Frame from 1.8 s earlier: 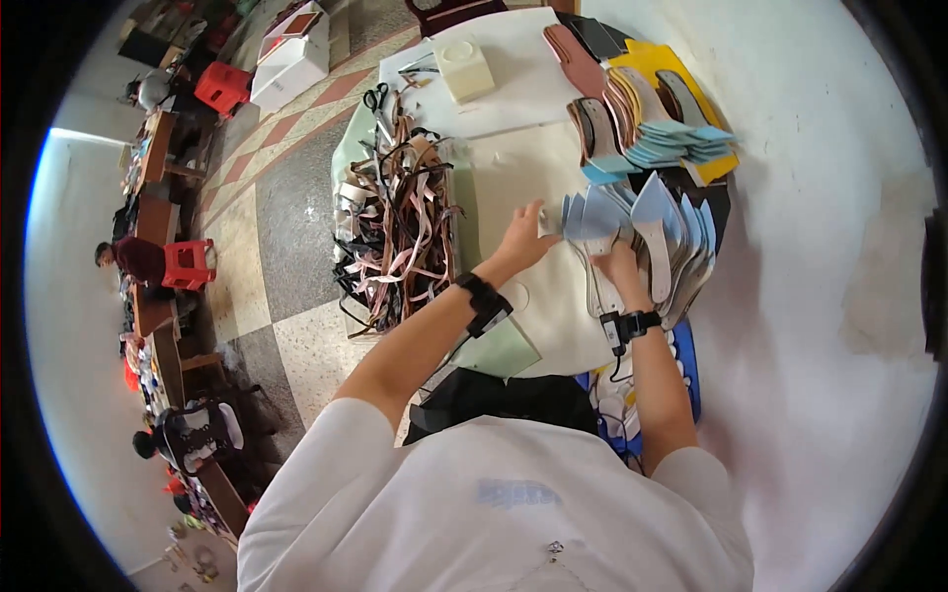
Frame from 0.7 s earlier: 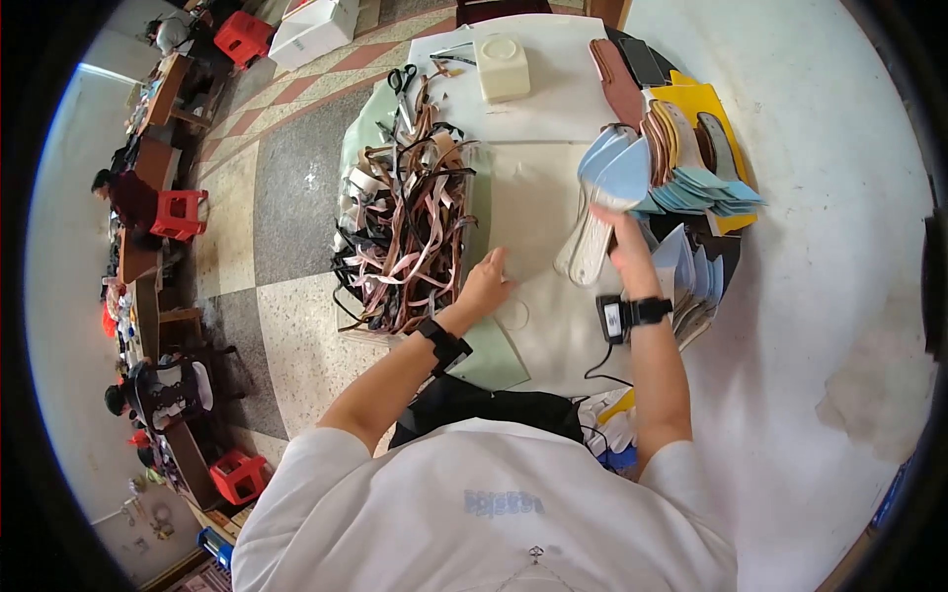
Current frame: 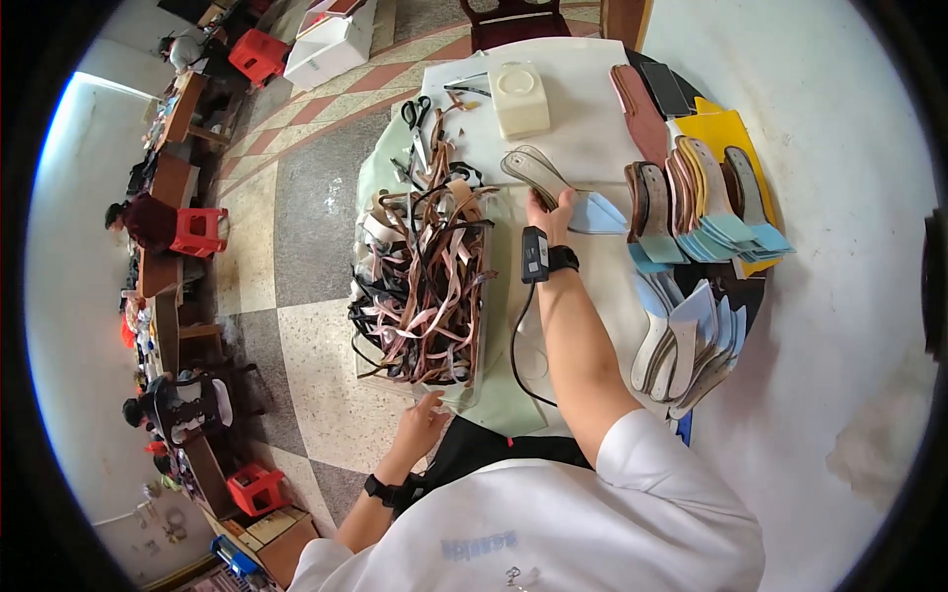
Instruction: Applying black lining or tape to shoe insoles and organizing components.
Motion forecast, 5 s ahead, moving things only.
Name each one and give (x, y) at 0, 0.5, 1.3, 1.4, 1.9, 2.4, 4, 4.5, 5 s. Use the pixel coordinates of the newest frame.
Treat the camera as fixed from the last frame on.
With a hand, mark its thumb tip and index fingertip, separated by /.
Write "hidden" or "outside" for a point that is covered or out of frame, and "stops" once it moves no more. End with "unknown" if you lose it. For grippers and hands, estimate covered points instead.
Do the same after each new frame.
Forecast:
stack of blue-tipped insoles: (564, 195) (546, 228) stops
left hand: (449, 416)/(443, 394) (452, 416)/(451, 391) (523, 393)/(536, 370) (538, 395)/(550, 372) (515, 410)/(522, 389) (486, 396)/(489, 376) (477, 407)/(478, 384) (477, 406)/(480, 384) (490, 406)/(495, 383)
right hand: (573, 187)/(558, 181) (544, 223)/(530, 225) (712, 361)/(713, 361) (703, 357)/(711, 353) (688, 352)/(735, 350) (642, 339)/(686, 334) (622, 341)/(633, 340) (626, 340)/(683, 330) (633, 331)/(673, 306)

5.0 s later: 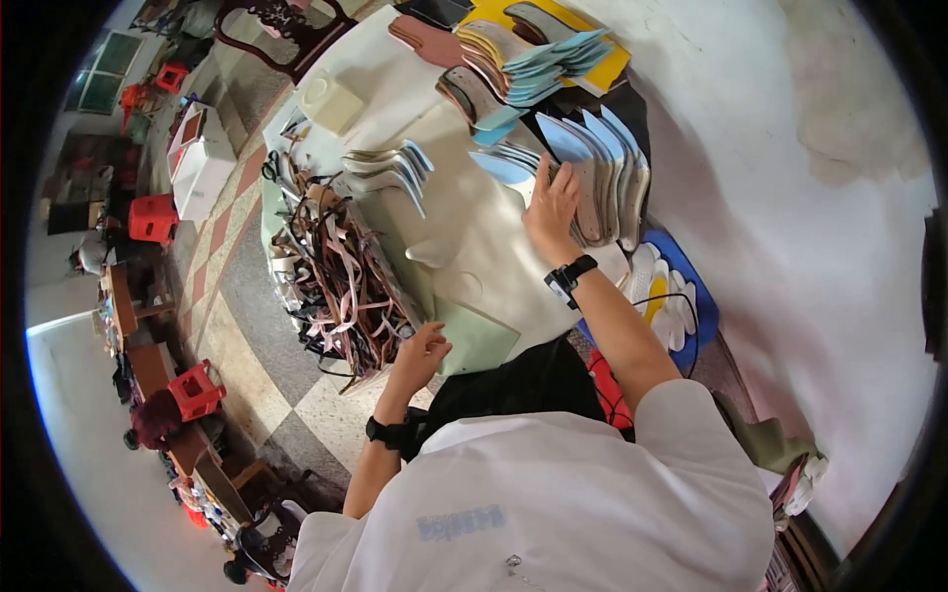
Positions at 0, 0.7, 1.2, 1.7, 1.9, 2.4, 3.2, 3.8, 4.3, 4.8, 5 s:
stack of blue-tipped insoles: (523, 173) (529, 204) (419, 97) (429, 130) (435, 144) (428, 132) stops
small stack of blue-tipped insoles: (595, 173) (595, 173) (595, 173) (595, 173) (595, 173) (595, 173) (579, 168) (564, 170) (566, 186) (418, 143) (413, 149)
left hand: (449, 346)/(442, 325) (469, 343)/(464, 320) (437, 352)/(430, 326) (428, 361)/(419, 340) (433, 349)/(426, 325) (417, 351)/(411, 325) (439, 351)/(433, 325) (437, 352)/(431, 326) (442, 353)/(436, 327) (430, 365)/(421, 339) (423, 371)/(415, 347)
right hand: (536, 204)/(548, 156) (525, 198)/(538, 170) (428, 83)/(425, 86) (434, 122)/(440, 121) (431, 145)/(433, 155) (473, 197)/(487, 180) (552, 216)/(582, 181) (554, 209)/(589, 174) (554, 200)/(561, 196) (410, 140)/(404, 147) (407, 140)/(397, 151)

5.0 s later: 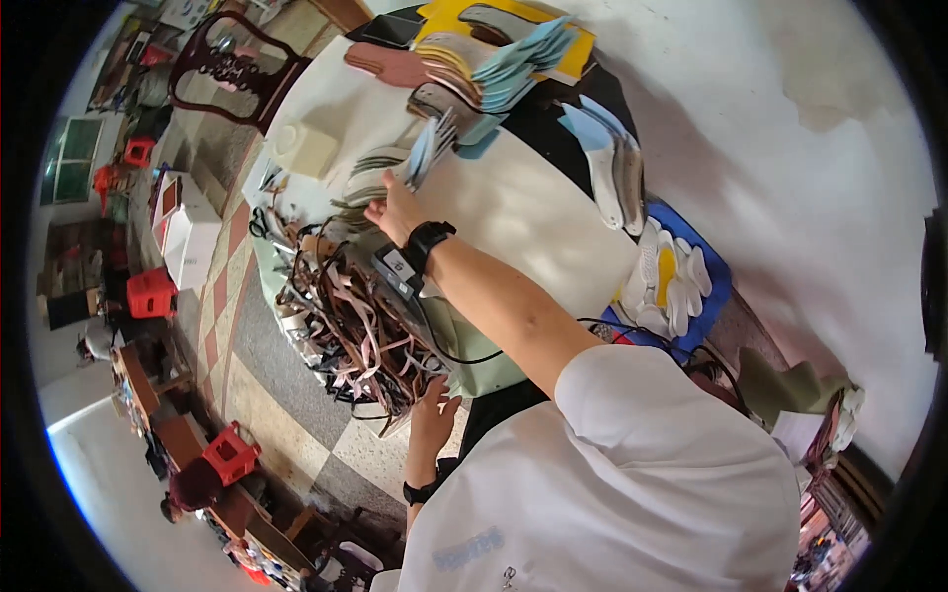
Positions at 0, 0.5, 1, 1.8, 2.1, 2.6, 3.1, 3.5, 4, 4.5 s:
pair of pointed blue-tipped insoles: (600, 166) (600, 166) (582, 156) (572, 178) stops
teal square-toed insole: hidden hidden (622, 146) (622, 146) (622, 146) (622, 146) (564, 172) (557, 221) (574, 216) (553, 200)
pointed blue-tipped insole: (622, 161) (622, 161) (622, 161) (622, 161) (617, 149) (640, 145) (635, 155) (635, 155) (626, 154) (619, 135)
left hand: (457, 398)/(444, 376) (474, 382)/(464, 357) (483, 379)/(472, 353) (480, 379)/(468, 354) (480, 380)/(469, 353) (480, 378)/(468, 354) (503, 353)/(497, 327) (532, 244)/(525, 218) (541, 209)/(546, 193) (517, 200)/(520, 192)
right hand: (389, 171)/(381, 183) (572, 193)/(589, 172) (580, 207)/(582, 188) (601, 189)/(614, 171) (595, 187)/(603, 176) (613, 183)/(623, 170) (582, 200)/(587, 183) (579, 226)/(576, 214) (605, 179)/(625, 171) (606, 166)/(617, 161)

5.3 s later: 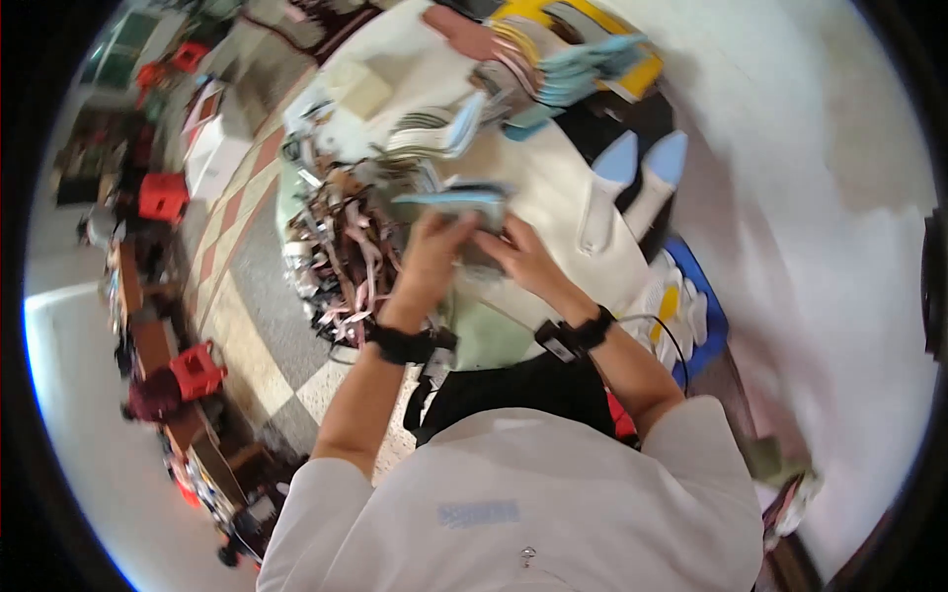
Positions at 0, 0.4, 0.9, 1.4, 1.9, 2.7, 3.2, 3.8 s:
pair of pointed blue-tipped insoles: (604, 191) (604, 191) (604, 191) (604, 191) (604, 191) (607, 184) (639, 156) (633, 153)
teal square-toed insole: (449, 212) (424, 195) (415, 183) (412, 198) stops
pointed blue-tipped insole: (467, 197) (437, 188) (427, 188) (418, 198) stops
pointed blue-tipped insole: (655, 186) (655, 186) (655, 185) (613, 132) (353, 132) (444, 172) (425, 166) (425, 166)
left hand: (472, 220)/(474, 205) (405, 177)/(422, 165) (400, 158)/(415, 150) (402, 167)/(400, 148) (388, 162)/(387, 149) (412, 166)/(417, 134) (411, 223)/(410, 194) unknown
right hand: (478, 235)/(473, 212) (584, 216)/(591, 207) (640, 212)/(642, 216) (605, 182)/(610, 180) (413, 167)/(410, 154) (587, 221)/(620, 199) (616, 183)/(647, 167) (616, 187)/(636, 169)

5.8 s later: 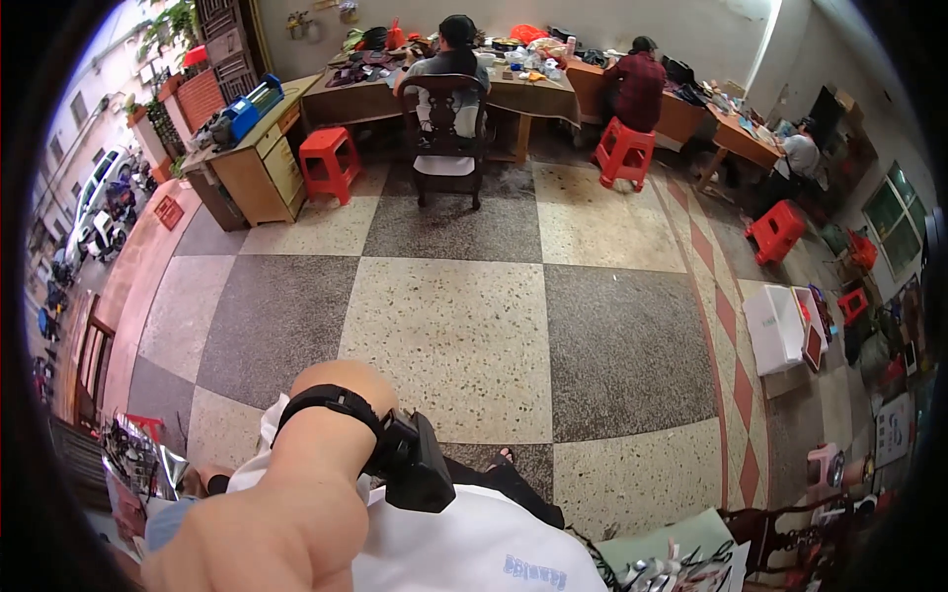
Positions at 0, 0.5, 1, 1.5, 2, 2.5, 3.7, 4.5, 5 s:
small red plastic bag with contents: (394, 36) (394, 36) (394, 36) (394, 36) (394, 36) (394, 36) (403, 45) (336, 47) (274, 88)
right hand: (572, 481)/(579, 479) (566, 442)/(567, 444) (534, 404)/(533, 410) (509, 209)/(508, 214) (347, 85)/(346, 92) (354, 49)/(353, 50) (406, 37)/(410, 39) (338, 39)/(339, 41) (275, 89)/(275, 91)

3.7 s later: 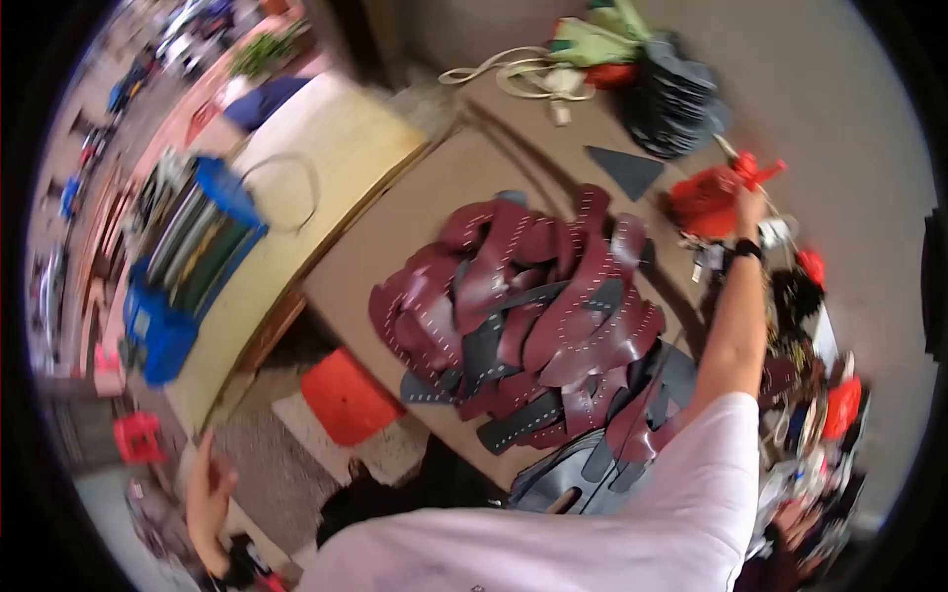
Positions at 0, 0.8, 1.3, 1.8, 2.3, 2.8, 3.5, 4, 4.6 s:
small red plastic bag with contents: (714, 200) (454, 191) (190, 335) (175, 331) (181, 331) (173, 339) stops
left hand: (234, 483)/(210, 432) (262, 422)/(248, 382) (199, 355)/(188, 345) (185, 340)/(180, 332) (190, 336)/(186, 325) (175, 326)/(176, 320) (179, 326)/(180, 321) (173, 330)/(172, 318) (166, 325)/(169, 324)
right hand: (739, 182)/(742, 189) (492, 127)/(495, 129) (198, 315)/(202, 324) (179, 332)/(180, 323) (195, 328)/(193, 324) (179, 324)/(177, 320) (182, 302)/(181, 299) (183, 297)/(182, 290) (185, 292)/(187, 299)

